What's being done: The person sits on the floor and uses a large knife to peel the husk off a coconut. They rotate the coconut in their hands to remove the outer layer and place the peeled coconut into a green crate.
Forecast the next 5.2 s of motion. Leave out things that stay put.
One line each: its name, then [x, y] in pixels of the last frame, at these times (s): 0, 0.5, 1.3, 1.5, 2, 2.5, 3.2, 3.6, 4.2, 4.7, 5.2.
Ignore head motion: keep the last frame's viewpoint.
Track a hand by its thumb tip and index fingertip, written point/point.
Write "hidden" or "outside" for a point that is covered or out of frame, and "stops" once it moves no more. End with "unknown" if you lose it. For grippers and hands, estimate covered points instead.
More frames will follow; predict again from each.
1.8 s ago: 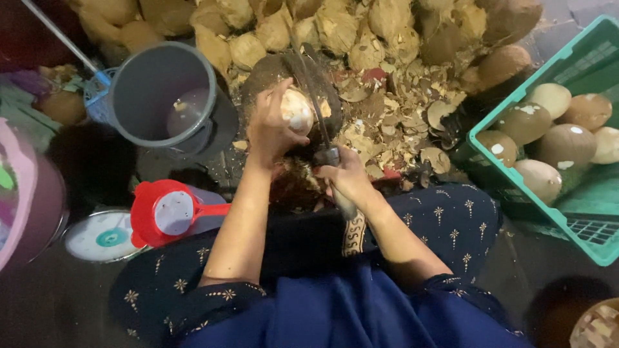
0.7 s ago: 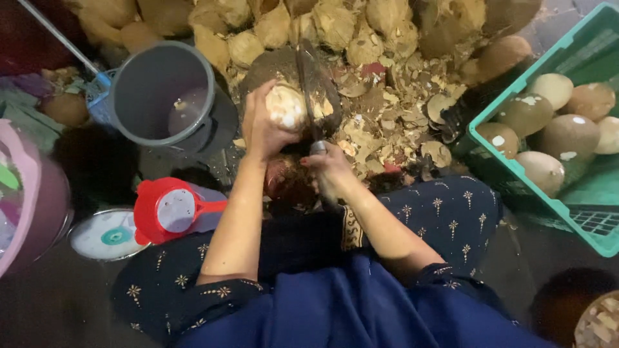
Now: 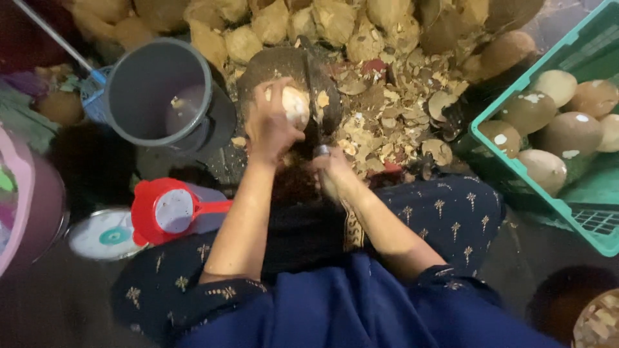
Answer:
partly peeled pale coconut: [289, 108] [288, 105] [276, 112] [282, 110] [282, 118] [279, 112] [274, 112] [288, 109] [284, 106] [278, 106] [279, 108]
large knife with dark blade: [315, 112] [308, 105] [308, 116] [304, 116] [309, 118] [303, 122] [309, 115] [316, 109] [306, 115] [300, 99] [305, 111]
left hand: [301, 132]/[289, 81] [310, 132]/[284, 78] [306, 142]/[279, 100] [294, 126]/[279, 94] [300, 136]/[270, 100] [302, 133]/[270, 92] [290, 143]/[257, 88] [306, 135]/[287, 83] [297, 135]/[281, 80] [296, 136]/[271, 79] [296, 135]/[273, 82]
right hand: [309, 167]/[312, 167] [312, 171]/[314, 160] [304, 172]/[315, 160] [306, 170]/[310, 163] [317, 152]/[315, 170] [304, 170]/[311, 168] [310, 162]/[312, 158] [304, 151]/[315, 143] [301, 164]/[305, 162] [292, 160]/[301, 154] [294, 165]/[302, 159]

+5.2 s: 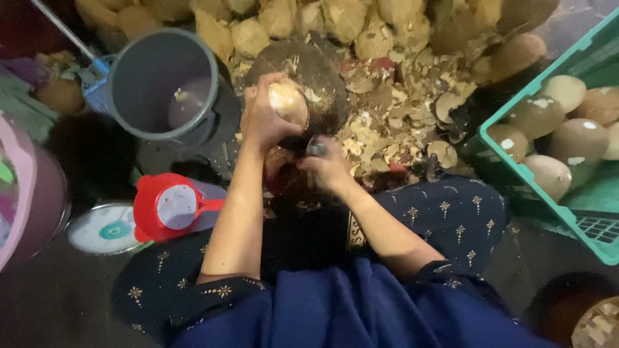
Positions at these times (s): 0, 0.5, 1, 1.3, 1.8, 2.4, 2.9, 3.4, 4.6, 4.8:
large knife with dark blade: [312, 108] [329, 89] [325, 103] [318, 112] [320, 120] [324, 118] [330, 98] [317, 126] [327, 90] [330, 106]
left hand: [302, 133]/[281, 77] [315, 128]/[279, 78] [313, 133]/[274, 84] [313, 133]/[276, 89] [312, 134]/[273, 87] [312, 135]/[272, 87] [307, 125]/[262, 87] [311, 137]/[265, 75] [307, 130]/[277, 73] [312, 129]/[278, 75]
right hand: [299, 163]/[307, 157] [319, 157]/[329, 145] [311, 163]/[320, 163] [308, 165]/[319, 162] [306, 169]/[313, 165] [308, 164]/[314, 163] [309, 162]/[322, 158] [315, 167]/[316, 165] [312, 154]/[324, 154] [311, 142]/[322, 142]

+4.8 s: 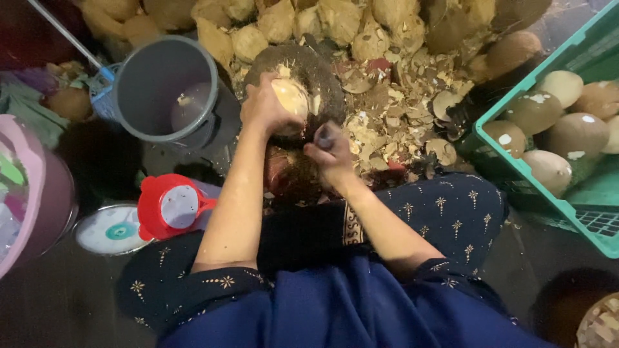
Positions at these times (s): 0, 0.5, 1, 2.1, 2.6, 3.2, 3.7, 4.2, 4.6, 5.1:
large knife with dark blade: [324, 106] [318, 110] [312, 118] [316, 100] [311, 109] [324, 94] [321, 86] [310, 113] [302, 113] [313, 126]
left hand: [308, 129]/[274, 78] [301, 129]/[270, 78] [302, 127]/[278, 73] [300, 129]/[284, 80] [297, 127]/[284, 84] [299, 126]/[279, 81] [296, 131]/[282, 78] [291, 134]/[284, 85] [292, 129]/[280, 78] [295, 140]/[272, 83]
right hand: [306, 142]/[318, 142] [300, 147]/[312, 145] [311, 162]/[313, 157] [306, 155]/[311, 147] [301, 166]/[307, 161] [302, 156]/[316, 147] [296, 155]/[309, 145] [298, 161]/[306, 155] [297, 160]/[304, 158] [308, 174]/[312, 169]

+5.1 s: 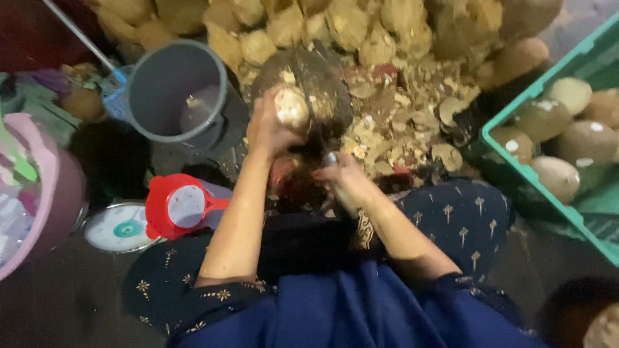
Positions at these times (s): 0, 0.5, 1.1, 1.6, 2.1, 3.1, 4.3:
partly peeled pale coconut: [289, 111] [292, 114] [293, 112] [293, 117] [296, 118] [294, 120] [294, 124]
large knife with dark blade: [320, 130] [315, 121] [319, 124] [317, 132] [327, 104] [326, 118] [333, 106]
left hand: [303, 143]/[281, 87] [302, 144]/[288, 93] [303, 143]/[291, 92] stops
right hand: [315, 177]/[319, 172] [310, 171]/[314, 164] [313, 170]/[317, 169] [312, 178]/[314, 180] [308, 152]/[321, 150] [317, 165]/[324, 163] [304, 176]/[316, 167]

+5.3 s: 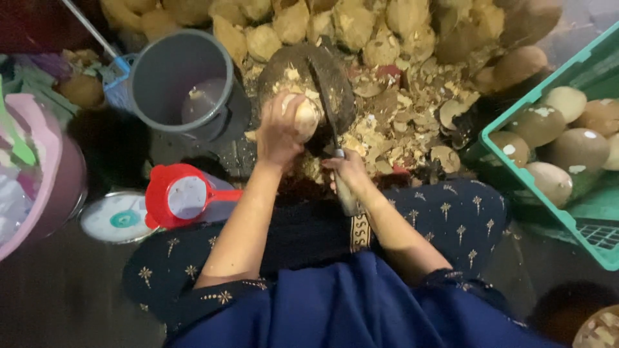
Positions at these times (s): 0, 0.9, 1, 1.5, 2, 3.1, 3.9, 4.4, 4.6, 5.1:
partly peeled pale coconut: [299, 116] [304, 115] [302, 116] [301, 119] [295, 114] [277, 95] [252, 102] [301, 101] stops
large knife with dark blade: [332, 130] [329, 123] [329, 126] [337, 126] [323, 124] [338, 128] [300, 130] [334, 131] [333, 119] [329, 111]
left hand: [317, 134]/[302, 94] [299, 136]/[309, 99] [307, 122]/[313, 101] [308, 127]/[308, 102] [305, 127]/[297, 94] [237, 81]/[281, 79] [241, 89]/[244, 95] [324, 114]/[287, 76] [316, 131]/[292, 76] [312, 133]/[294, 73]
right hand: [323, 161]/[328, 162] [320, 159]/[327, 164] [321, 167]/[325, 169] [321, 159]/[325, 157] [316, 170]/[322, 165] [338, 168]/[342, 159] [307, 158]/[305, 154] [332, 179]/[334, 166] [328, 175]/[328, 159] [323, 165]/[324, 144]

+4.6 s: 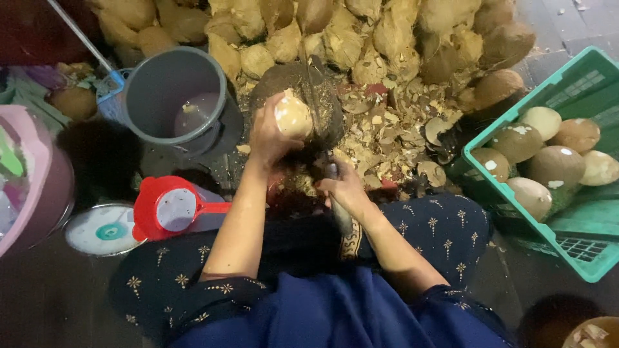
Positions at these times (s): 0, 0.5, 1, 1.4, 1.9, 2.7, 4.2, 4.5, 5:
partly peeled pale coconut: [291, 119] [291, 115] [276, 122] [271, 124] [284, 123] [283, 126] [281, 124] [281, 125] [272, 127]
large knife with dark blade: [321, 133] [317, 126] [321, 139] [314, 140] [314, 144] [313, 133] [318, 113] [309, 134] [312, 127]
left hand: [306, 145]/[282, 93] [301, 147]/[284, 90] [297, 147]/[261, 102] [290, 134]/[244, 101] [302, 145]/[272, 102] [307, 148]/[269, 105] [303, 146]/[269, 104] [304, 148]/[268, 102] [298, 154]/[264, 107]
right hand: [317, 188]/[317, 172] [311, 178]/[313, 157] [318, 180]/[321, 170] [317, 184]/[317, 174] [316, 185]/[314, 166] [294, 180]/[300, 165] [300, 170]/[311, 161] [303, 175]/[309, 174] [312, 175]/[329, 153]

